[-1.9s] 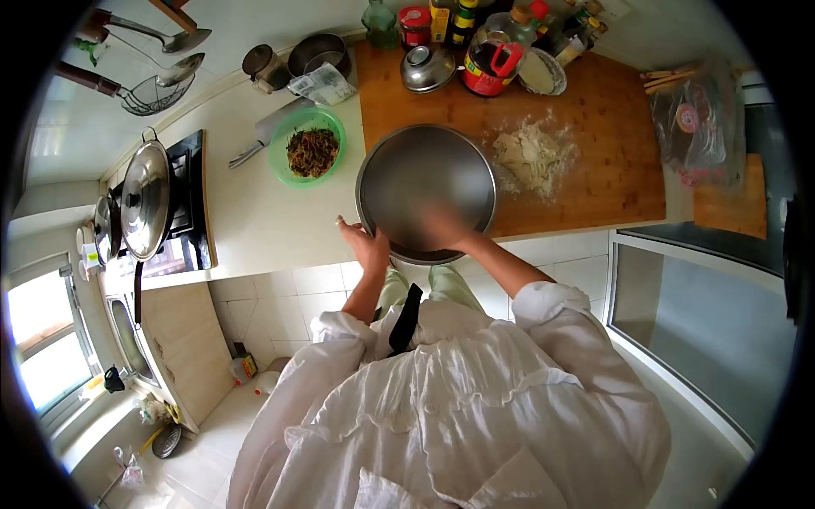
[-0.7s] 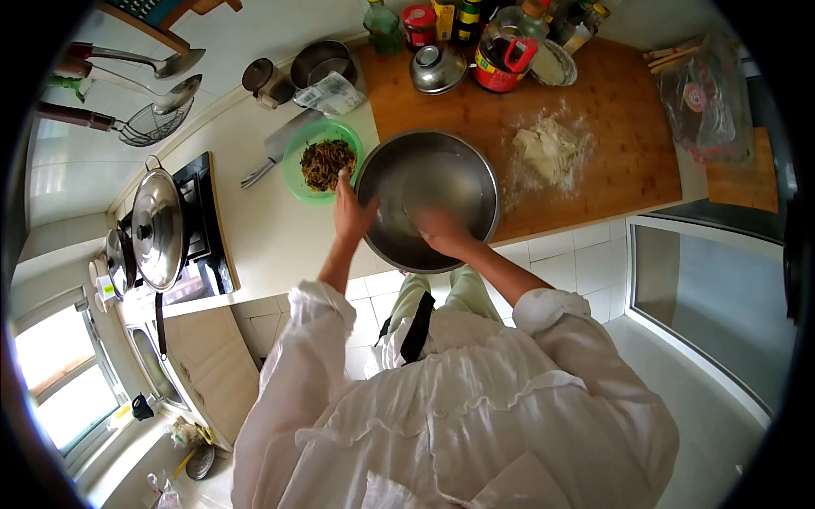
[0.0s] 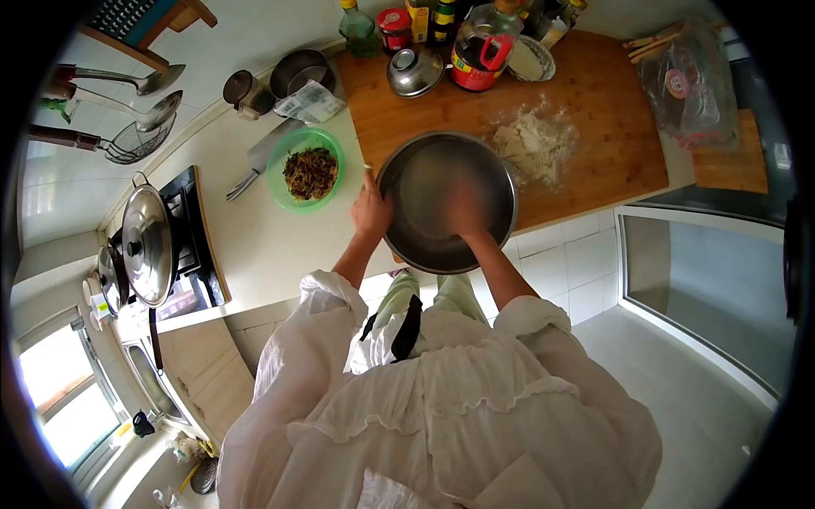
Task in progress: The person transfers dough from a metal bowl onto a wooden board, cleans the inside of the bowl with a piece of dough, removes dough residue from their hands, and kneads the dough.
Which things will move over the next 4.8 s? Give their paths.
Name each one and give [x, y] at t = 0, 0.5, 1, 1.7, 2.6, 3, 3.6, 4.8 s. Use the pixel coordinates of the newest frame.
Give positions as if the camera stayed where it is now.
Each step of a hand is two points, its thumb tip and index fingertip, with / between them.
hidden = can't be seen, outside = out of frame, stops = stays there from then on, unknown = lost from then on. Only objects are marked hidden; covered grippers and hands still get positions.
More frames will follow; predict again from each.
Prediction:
small sticky dough piece: hidden hidden hidden [577, 139] [553, 135] [610, 88] [544, 125] [589, 131]
left hand: [387, 195]/[363, 165] [385, 204]/[373, 178] [386, 204]/[371, 180] [388, 205]/[372, 184] [390, 187]/[388, 167] [374, 194]/[368, 176] [370, 212]/[362, 199] [575, 137]/[567, 109]
right hand: [445, 194]/[452, 175] [413, 195]/[415, 178] [495, 173]/[498, 140] [576, 140]/[585, 118] [557, 156]/[549, 130] [615, 88]/[616, 86] [543, 145]/[543, 111] [596, 154]/[592, 114]

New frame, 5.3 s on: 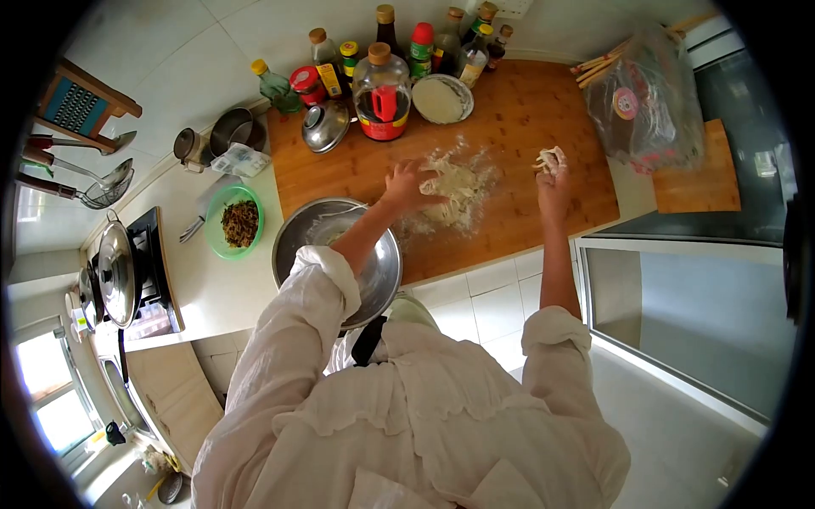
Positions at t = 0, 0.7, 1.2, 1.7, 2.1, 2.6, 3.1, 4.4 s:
small sticky dough piece: [549, 160] [478, 180] [456, 196] [463, 190] [490, 166] [460, 207] [459, 113] [339, 241]
left hand: [437, 194]/[433, 172] [431, 241]/[442, 225] [441, 234]/[445, 202] [415, 203]/[408, 191] [359, 185]/[358, 175] [366, 203]/[363, 193] [338, 207]/[336, 195] [289, 268]/[277, 247]
right hand: [538, 172]/[549, 146] [480, 187]/[474, 170] [457, 202]/[451, 189] [449, 196]/[456, 191] [484, 162]/[486, 162] [457, 203]/[461, 199] [452, 121]/[457, 108] [331, 250]/[330, 248]

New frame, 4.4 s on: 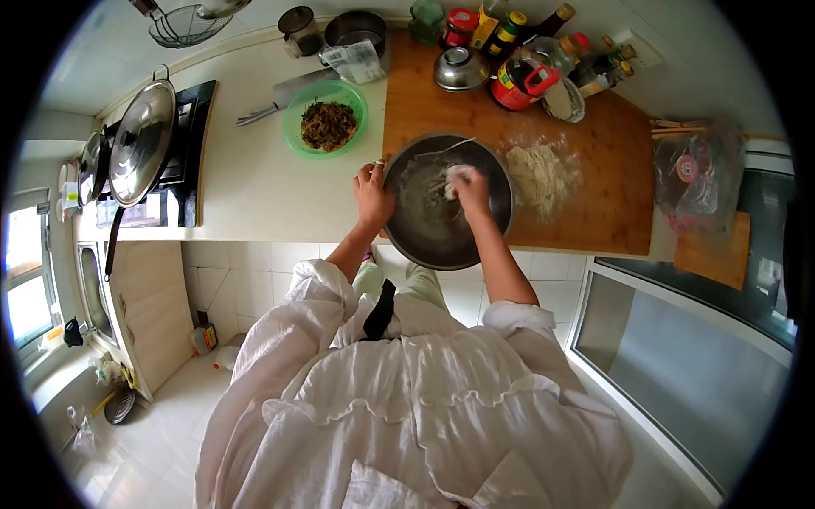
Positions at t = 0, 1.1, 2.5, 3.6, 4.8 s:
small sticky dough piece: [455, 178] [451, 178] [440, 195] [472, 165] [496, 144]
right hand: [442, 184]/[441, 182] [428, 195]/[446, 167] [431, 212]/[431, 188] [451, 193]/[465, 164] [470, 174]/[487, 139]

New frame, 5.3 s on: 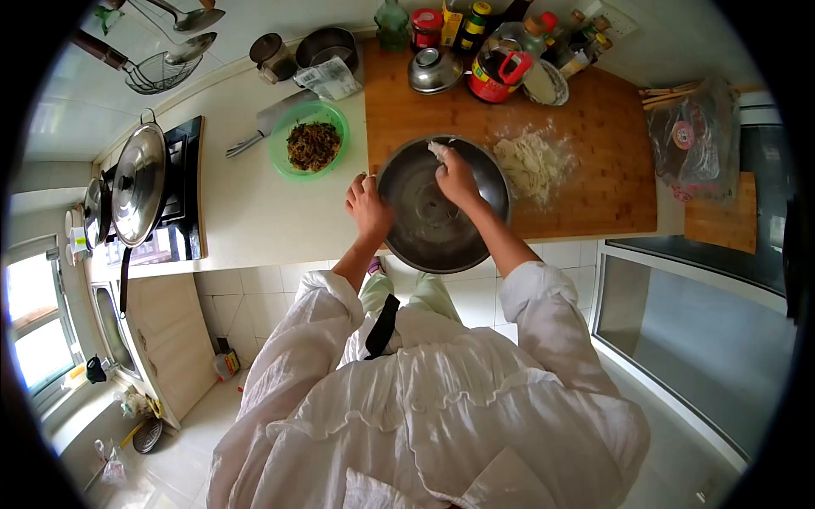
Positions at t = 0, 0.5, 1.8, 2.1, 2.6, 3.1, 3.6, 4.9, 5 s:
small sticky dough piece: [438, 149] [471, 136] [431, 131] [454, 125] [470, 145] [437, 176] hidden [472, 222] [472, 230]
right hand: [443, 166]/[435, 145] [475, 168]/[479, 137] [433, 172]/[438, 128] [463, 150]/[462, 118] [470, 153]/[475, 135] [446, 179]/[440, 167] [417, 237]/[393, 221] [482, 243]/[470, 236] [477, 255]/[472, 250]

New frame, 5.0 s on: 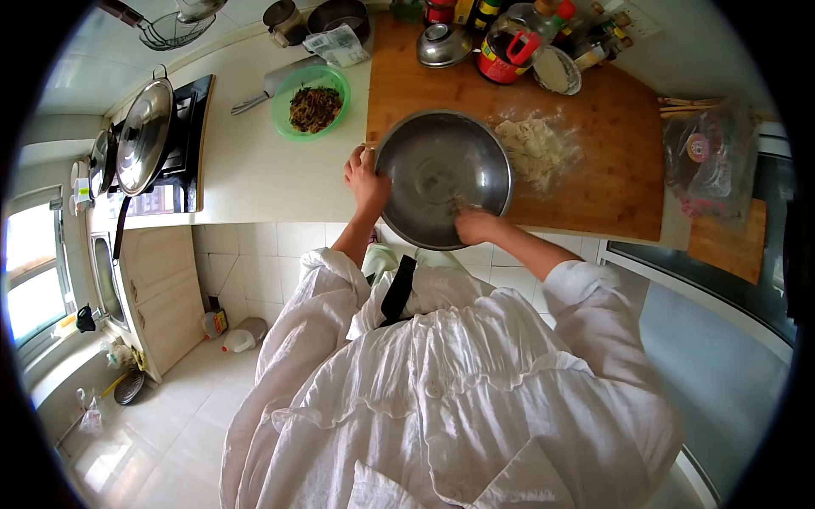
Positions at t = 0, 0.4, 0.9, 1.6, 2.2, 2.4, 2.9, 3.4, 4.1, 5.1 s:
large metal mixing bowl: [443, 178] [454, 178] [546, 122] [624, 114] [435, 85] [295, 134] [240, 184] [230, 163] [241, 154] [241, 154]
large shaggy dough mound: [535, 149] [535, 149] [535, 149] [535, 149] [535, 149] [535, 149] [535, 149] [535, 149] [523, 144] [548, 139]
small sticky dough piece: [463, 207] [472, 146] hidden hidden hidden hidden hidden hidden hidden hidden
left hand: [379, 171]/[370, 149] [396, 169]/[399, 139] [549, 162]/[590, 156] [636, 133]/[686, 150] [334, 102]/[358, 33] [231, 188]/[212, 152] [215, 233]/[204, 223] [214, 212]/[207, 205] [486, 144]/[475, 120] [591, 158]/[583, 137]
right hand: [466, 234]/[461, 228] [458, 167]/[464, 147] [454, 152]/[463, 115] [539, 130]/[552, 101] [550, 156]/[556, 152] [548, 153]/[551, 148] [533, 144]/[537, 133] [532, 156]/[536, 141] [559, 134]/[552, 123] [598, 130]/[565, 125]

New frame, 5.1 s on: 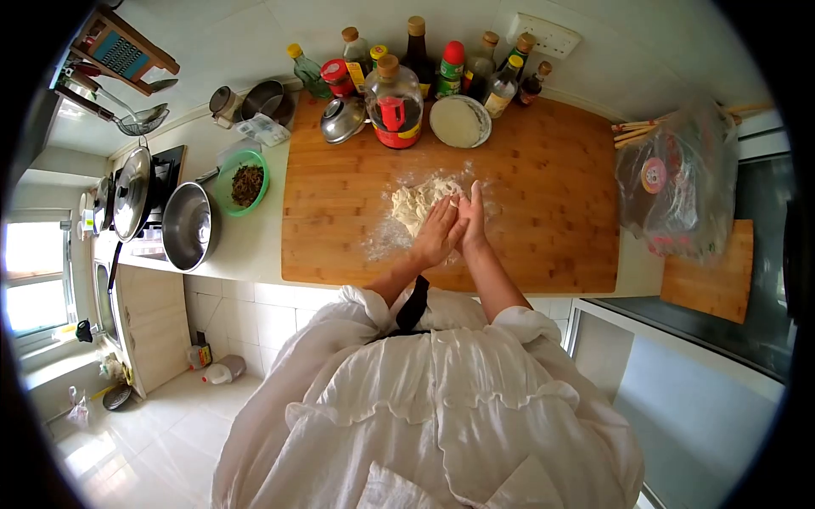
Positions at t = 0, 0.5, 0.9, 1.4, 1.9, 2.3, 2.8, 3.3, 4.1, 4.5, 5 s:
left hand: [463, 220]/[459, 197] [445, 192]/[441, 200] [439, 206]/[446, 202] [402, 177]/[442, 189] [434, 243]/[427, 197] [436, 231]/[442, 194] [433, 230]/[441, 192] [436, 207]/[429, 193] [427, 204]/[428, 196] [434, 193]/[433, 195] [444, 206]/[457, 204]
right hand: [479, 185]/[445, 186] [468, 196]/[433, 188] [446, 186]/[436, 183] [426, 208]/[420, 189] [451, 200]/[454, 190] [429, 199]/[440, 201] [446, 198]/[443, 207] [458, 201]/[454, 198] [465, 196]/[434, 191] [457, 199]/[437, 191] [459, 194]/[451, 189]

